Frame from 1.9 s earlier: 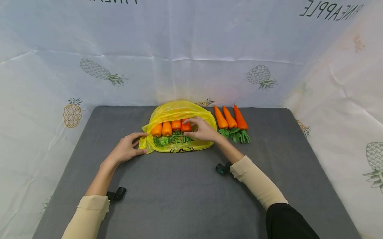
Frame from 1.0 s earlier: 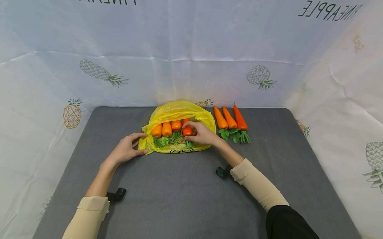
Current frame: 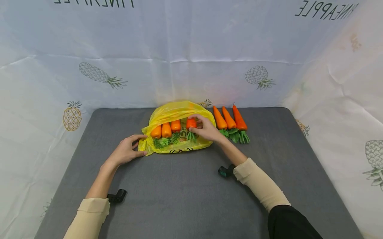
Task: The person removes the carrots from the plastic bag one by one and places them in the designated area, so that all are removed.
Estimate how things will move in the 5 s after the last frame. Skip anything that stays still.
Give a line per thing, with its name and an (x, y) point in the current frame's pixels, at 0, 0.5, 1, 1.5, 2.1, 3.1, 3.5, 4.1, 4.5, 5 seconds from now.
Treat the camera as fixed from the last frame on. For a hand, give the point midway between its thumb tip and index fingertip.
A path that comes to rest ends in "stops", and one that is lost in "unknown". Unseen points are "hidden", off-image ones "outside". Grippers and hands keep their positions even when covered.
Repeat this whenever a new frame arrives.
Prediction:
dark orange carrot with green stalks: (191, 123) (190, 121) (189, 120) (187, 125) (196, 133) (239, 114) (249, 114) (250, 118) (250, 119) (248, 121)
right hand: (188, 124) (187, 123) (187, 120) (187, 128) (199, 141) (241, 122) (251, 120) (252, 123) stops

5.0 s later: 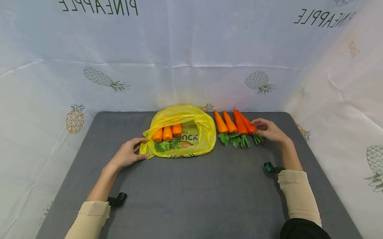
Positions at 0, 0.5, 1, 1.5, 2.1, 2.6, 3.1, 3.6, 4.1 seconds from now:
right hand: (253, 128) (254, 122) (245, 118) (232, 118) (215, 119) (201, 122) (187, 127) (175, 132) (172, 135)

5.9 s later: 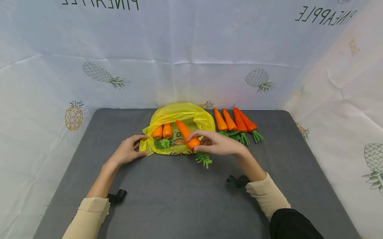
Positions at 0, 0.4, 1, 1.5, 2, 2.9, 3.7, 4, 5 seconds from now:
orange carrot with feathery leaves: (188, 136) (202, 131) (221, 141) (223, 149) stops
right hand: (190, 147) (204, 144) (222, 154) (224, 163) (223, 165) (227, 160) (220, 148) (211, 141) (183, 130)

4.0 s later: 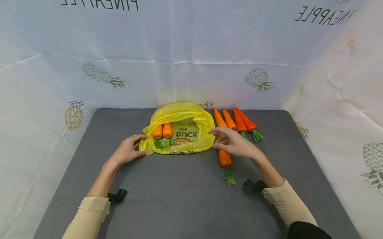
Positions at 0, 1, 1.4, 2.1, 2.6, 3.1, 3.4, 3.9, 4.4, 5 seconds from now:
orange carrot with bushy leaves: (168, 129) (168, 129) (168, 129) (168, 129) (168, 132) (171, 133) (171, 134) (172, 137) (178, 144) (199, 138)
right hand: (211, 141) (183, 130) (175, 129) (165, 133) (162, 136) (166, 138) (167, 139) (170, 145) (178, 155) (201, 152)

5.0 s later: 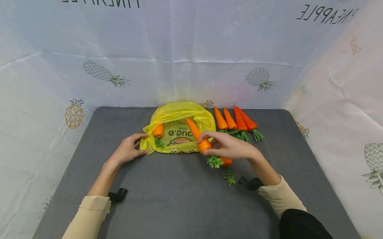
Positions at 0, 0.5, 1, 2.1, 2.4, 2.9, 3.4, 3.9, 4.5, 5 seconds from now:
orange carrot with bushy leaves: (200, 137) (222, 138) (235, 142) (236, 150) (236, 149) (235, 152) stops
right hand: (201, 151) (222, 149) (236, 154) (236, 159) (236, 158) (239, 154) (235, 147) (220, 142) (204, 136) (192, 130)

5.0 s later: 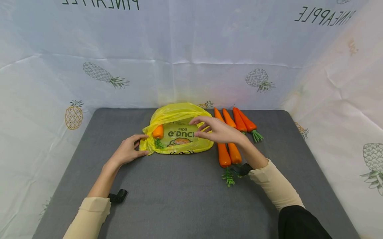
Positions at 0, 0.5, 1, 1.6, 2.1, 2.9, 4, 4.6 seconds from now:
orange carrot with leafy sprig: (158, 132) (158, 132) (158, 132) (158, 132) (158, 131) (162, 133) (175, 141) (203, 134)
right hand: (191, 130) (179, 125) (168, 126) (161, 129) (155, 132) (155, 137) (176, 153) (205, 144)

